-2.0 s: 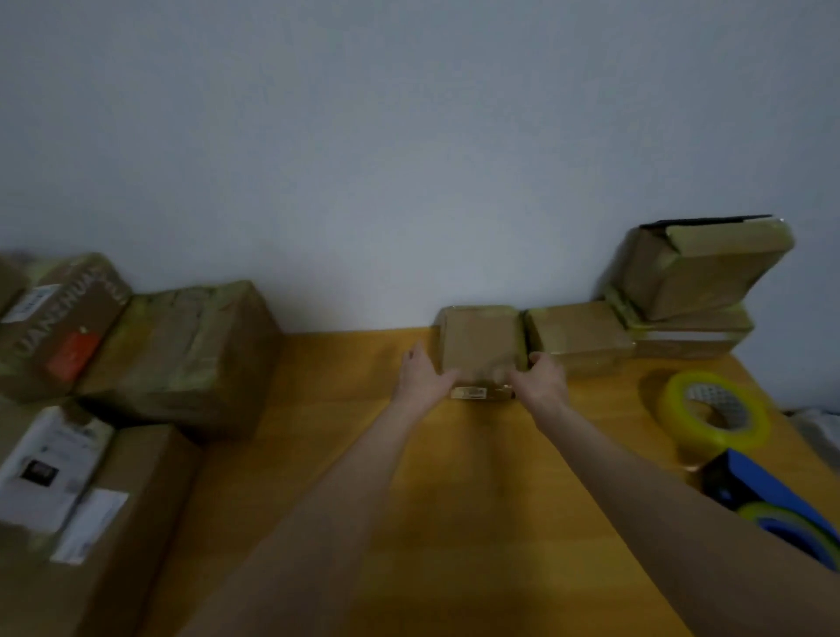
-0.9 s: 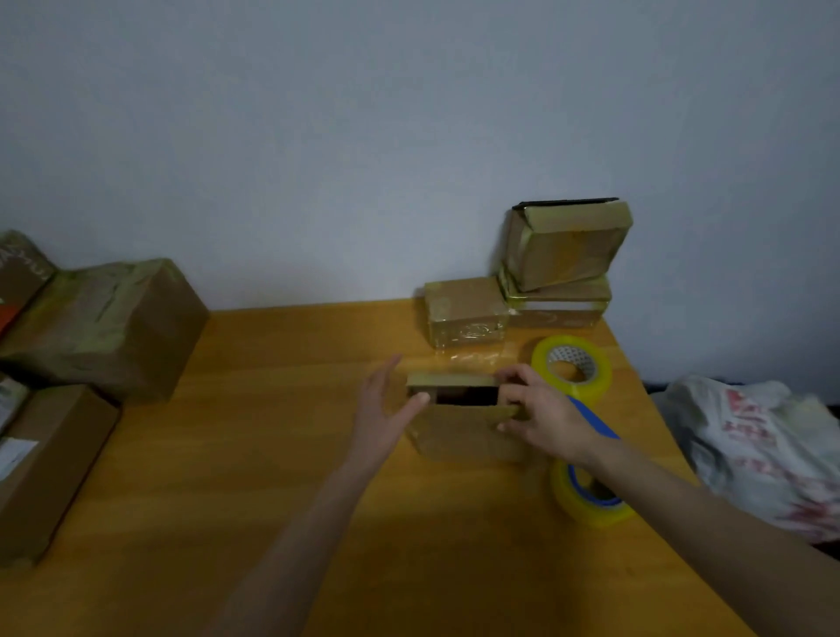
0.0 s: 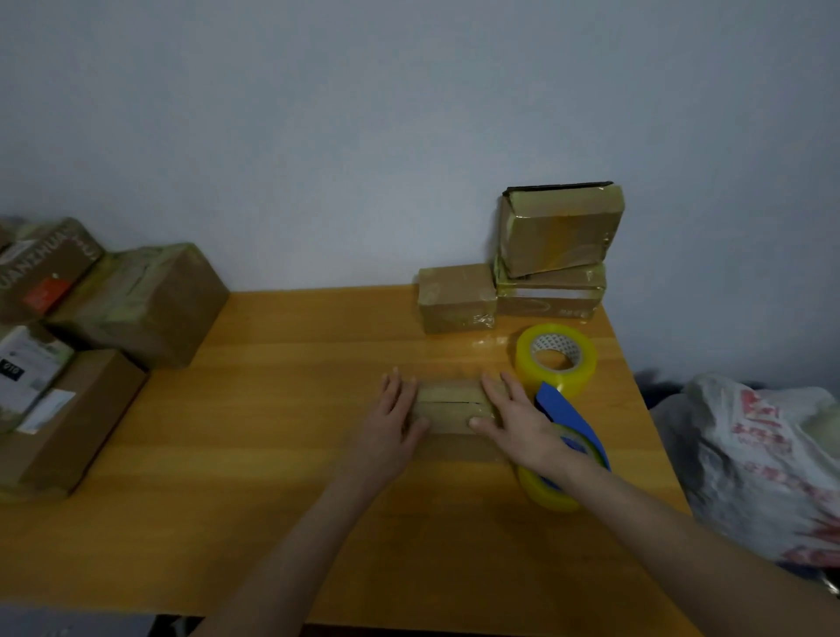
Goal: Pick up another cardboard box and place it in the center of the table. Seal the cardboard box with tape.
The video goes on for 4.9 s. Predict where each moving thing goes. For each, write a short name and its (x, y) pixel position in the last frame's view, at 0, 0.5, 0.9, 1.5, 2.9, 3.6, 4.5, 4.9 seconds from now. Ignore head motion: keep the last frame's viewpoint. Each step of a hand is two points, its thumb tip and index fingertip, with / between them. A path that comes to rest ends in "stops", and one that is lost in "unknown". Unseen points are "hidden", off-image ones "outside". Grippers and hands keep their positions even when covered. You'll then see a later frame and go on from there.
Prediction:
small brown cardboard box: (455, 418) (456, 422) (450, 423) (452, 437) (439, 431) stops
blue tape dispenser with tape roll: (567, 450) (567, 450) (561, 443) (472, 360) (461, 374) (476, 382) (474, 396) (481, 386)
left hand: (423, 414)/(411, 373) (419, 422)/(420, 389) (419, 422)/(423, 388) (422, 417)/(412, 383) (396, 370)/(394, 372) (379, 381)/(373, 386) (366, 409)/(366, 414) (378, 397)/(376, 401)
right hand: (471, 415)/(483, 369) (545, 412)/(580, 388) (571, 442)/(596, 448) (461, 359)/(473, 335) (466, 394)/(444, 337) (476, 391)/(444, 348) (466, 410)/(437, 357) (469, 396)/(446, 349)

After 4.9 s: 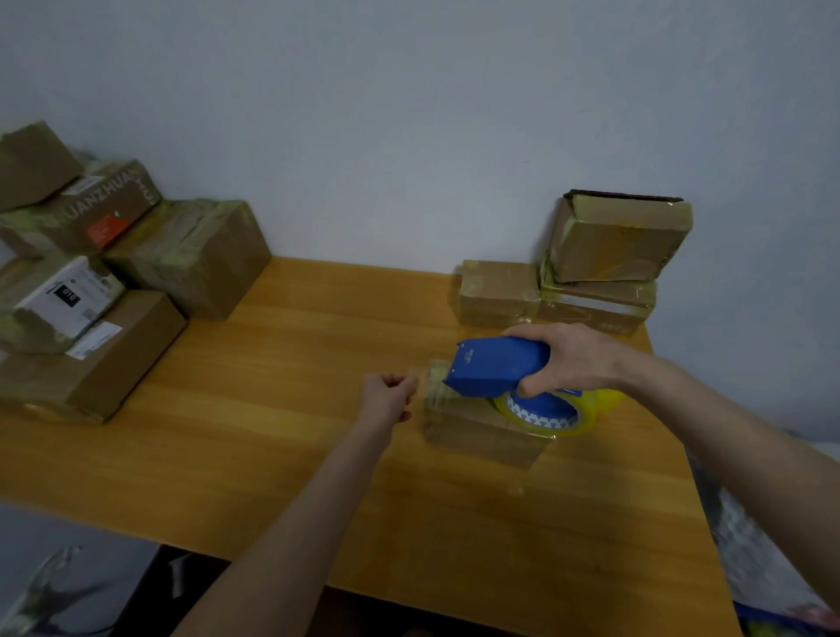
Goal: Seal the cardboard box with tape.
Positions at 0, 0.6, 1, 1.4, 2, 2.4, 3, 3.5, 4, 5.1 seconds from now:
small brown cardboard box: (486, 422) (486, 422) (486, 422) (486, 422) (496, 416) (489, 410) (459, 409) (457, 406) (466, 407) (465, 405)
blue tape dispenser with tape roll: (524, 382) (514, 366) (509, 351) (525, 376) (530, 374) (531, 369) (538, 381) (568, 391) (613, 418) (595, 431)
left hand: (413, 377)/(410, 381) (410, 371)/(411, 377) (410, 370)/(411, 374) (424, 387)/(418, 390) (474, 422)/(453, 345) (447, 408)/(454, 345) (424, 404)/(426, 341) (425, 411)/(447, 363) (407, 411)/(448, 368) (439, 391)/(443, 373)
right hand: (512, 390)/(493, 341) (506, 367)/(486, 327) (499, 361)/(474, 311) (507, 373)/(490, 337) (512, 376)/(504, 337) (518, 372)/(501, 336) (520, 382)/(503, 349) (566, 407)/(539, 361) (621, 441)/(585, 380) (574, 416)/(575, 403)

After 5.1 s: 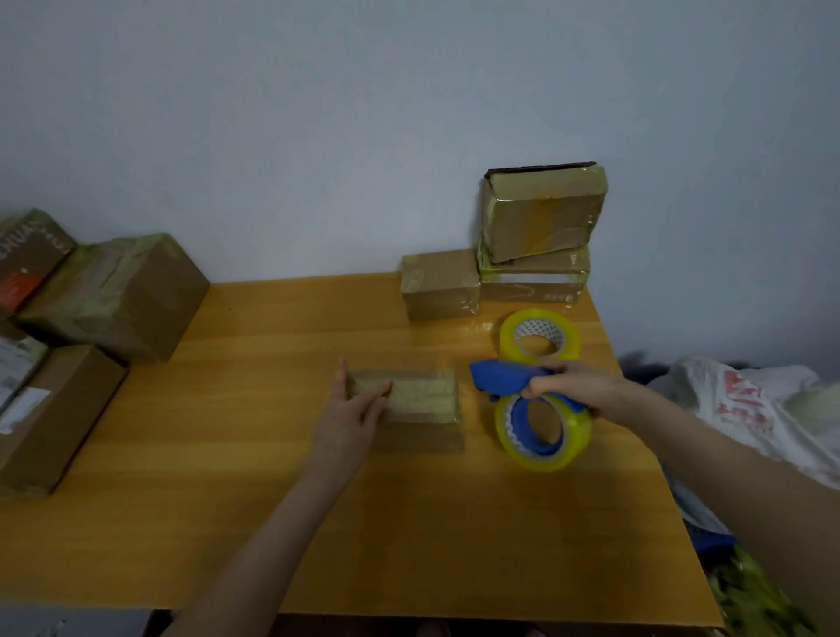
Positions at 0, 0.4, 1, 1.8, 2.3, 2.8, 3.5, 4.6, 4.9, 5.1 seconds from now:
small brown cardboard box: (406, 408) (404, 405) (400, 404) (418, 373) (419, 371) stops
blue tape dispenser with tape roll: (535, 410) (522, 432) (537, 432) (533, 428) (524, 414) (503, 345) (530, 392) (494, 413) (499, 416) (504, 420)
left hand: (385, 397)/(387, 378) (387, 397)/(368, 364) (464, 405)/(448, 367) (426, 417)/(436, 358) (419, 415)/(438, 355) (411, 317)/(421, 342) (363, 381)/(362, 398) (382, 392)/(387, 395) (365, 407)/(361, 380) (417, 427)/(433, 378)
right hand: (518, 397)/(520, 383) (517, 413)/(533, 407) (474, 384)/(469, 361) (535, 428)/(547, 421) (516, 413)/(525, 405) (517, 375)/(507, 325) (545, 407)/(505, 350) (511, 441)/(483, 391) (513, 444)/(489, 393) (512, 455)/(493, 400)

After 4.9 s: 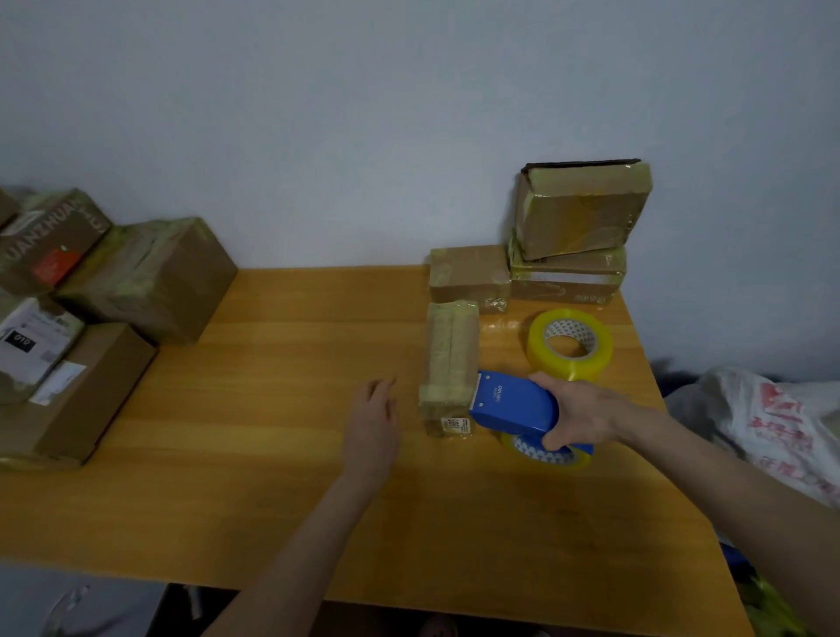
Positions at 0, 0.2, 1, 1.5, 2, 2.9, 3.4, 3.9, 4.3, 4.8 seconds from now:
blue tape dispenser with tape roll: (532, 416) (538, 421) (594, 415) (589, 413) (594, 423) (581, 421) (588, 456) (588, 467) (585, 459) (585, 459)
left hand: (393, 399)/(389, 372) (445, 423)/(464, 374) (442, 420)/(466, 372) (445, 416)/(464, 368) (448, 421)/(467, 371) (452, 422)/(469, 371) (452, 420)/(469, 370) (455, 416)/(474, 361) (428, 381)/(426, 374) (430, 399)/(419, 382)
right hand: (543, 446)/(519, 392) (542, 457)/(522, 400) (574, 401)/(551, 383) (569, 432)/(557, 365) (576, 438)/(557, 375) (535, 424)/(541, 393) (569, 423)/(574, 436) (557, 399)/(567, 401) (475, 380)/(477, 378) (465, 394)/(470, 378)

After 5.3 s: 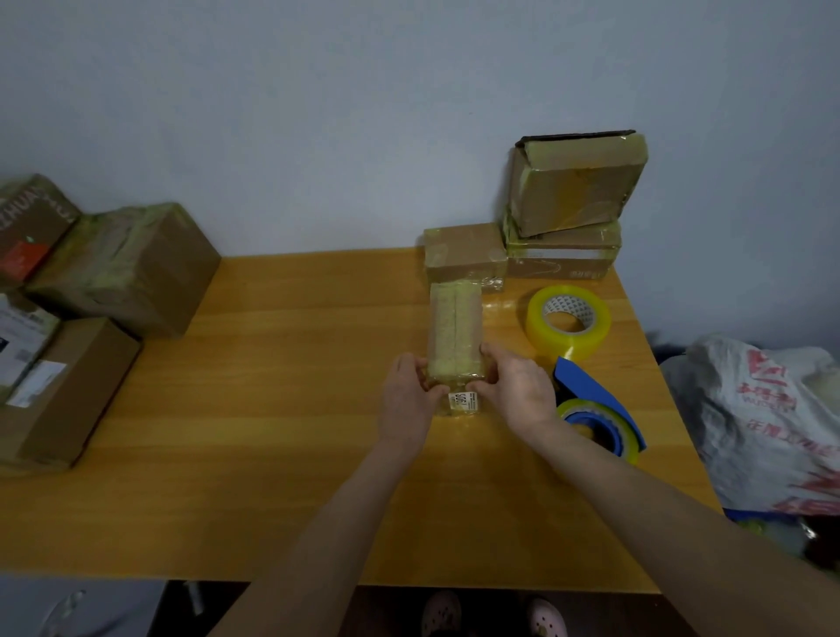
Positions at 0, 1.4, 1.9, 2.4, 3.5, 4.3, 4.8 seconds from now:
small brown cardboard box: (455, 345) (466, 355) (469, 352) (464, 354) (467, 366) stops
blue tape dispenser with tape roll: (597, 414) (597, 414) (597, 414) (598, 430) (612, 342) (601, 361) (563, 385)
left hand: (446, 388)/(429, 372) (432, 353)/(414, 311) (484, 393)/(479, 343) (463, 395)/(473, 340) (474, 306)/(476, 314) (487, 319)/(494, 340) (447, 348)/(447, 352)
right hand: (468, 382)/(479, 345) (482, 366)/(506, 312) (526, 353)/(527, 349) (590, 428)/(617, 432) (606, 355)/(568, 303) (593, 377)/(569, 323) (558, 389)/(513, 321)

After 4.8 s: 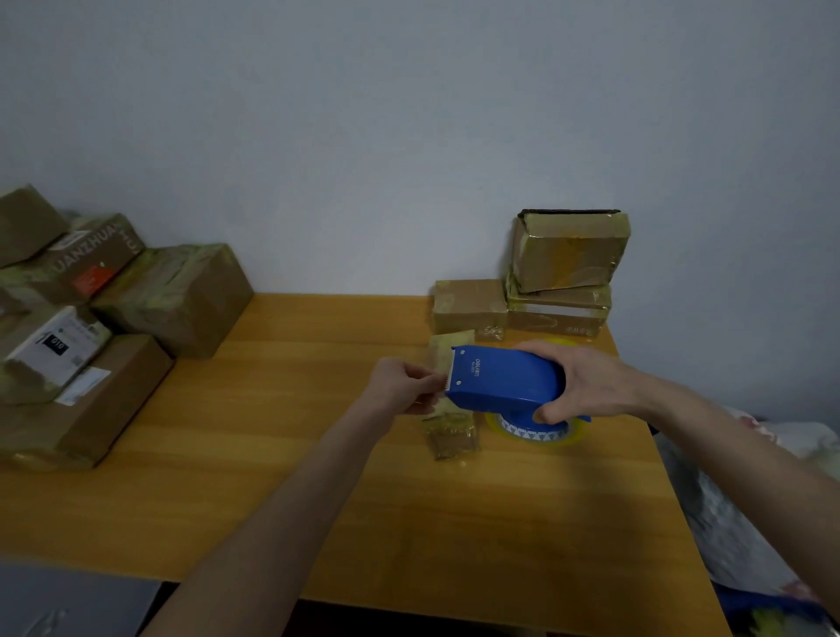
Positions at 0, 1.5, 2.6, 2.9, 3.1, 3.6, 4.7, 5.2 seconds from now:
small brown cardboard box: (450, 401) (450, 401) (478, 383) (475, 383) (473, 383) (459, 381) stops
blue tape dispenser with tape roll: (520, 391) (551, 430) (578, 445) (591, 453) (567, 455) (551, 440) (564, 449) (564, 449)
left hand: (443, 378)/(442, 382) (431, 413)/(426, 418) (465, 435)/(482, 387) (464, 435)/(478, 386) (464, 436)/(478, 386) (457, 443)/(471, 389) (446, 404)/(447, 401) (446, 420)/(440, 407)
right hand: (533, 416)/(500, 357) (555, 452)/(534, 408) (585, 476)/(561, 413) (597, 482)/(573, 428) (559, 476)/(548, 436) (527, 441)/(528, 420) (477, 399)/(483, 388) (472, 417)/(483, 380)

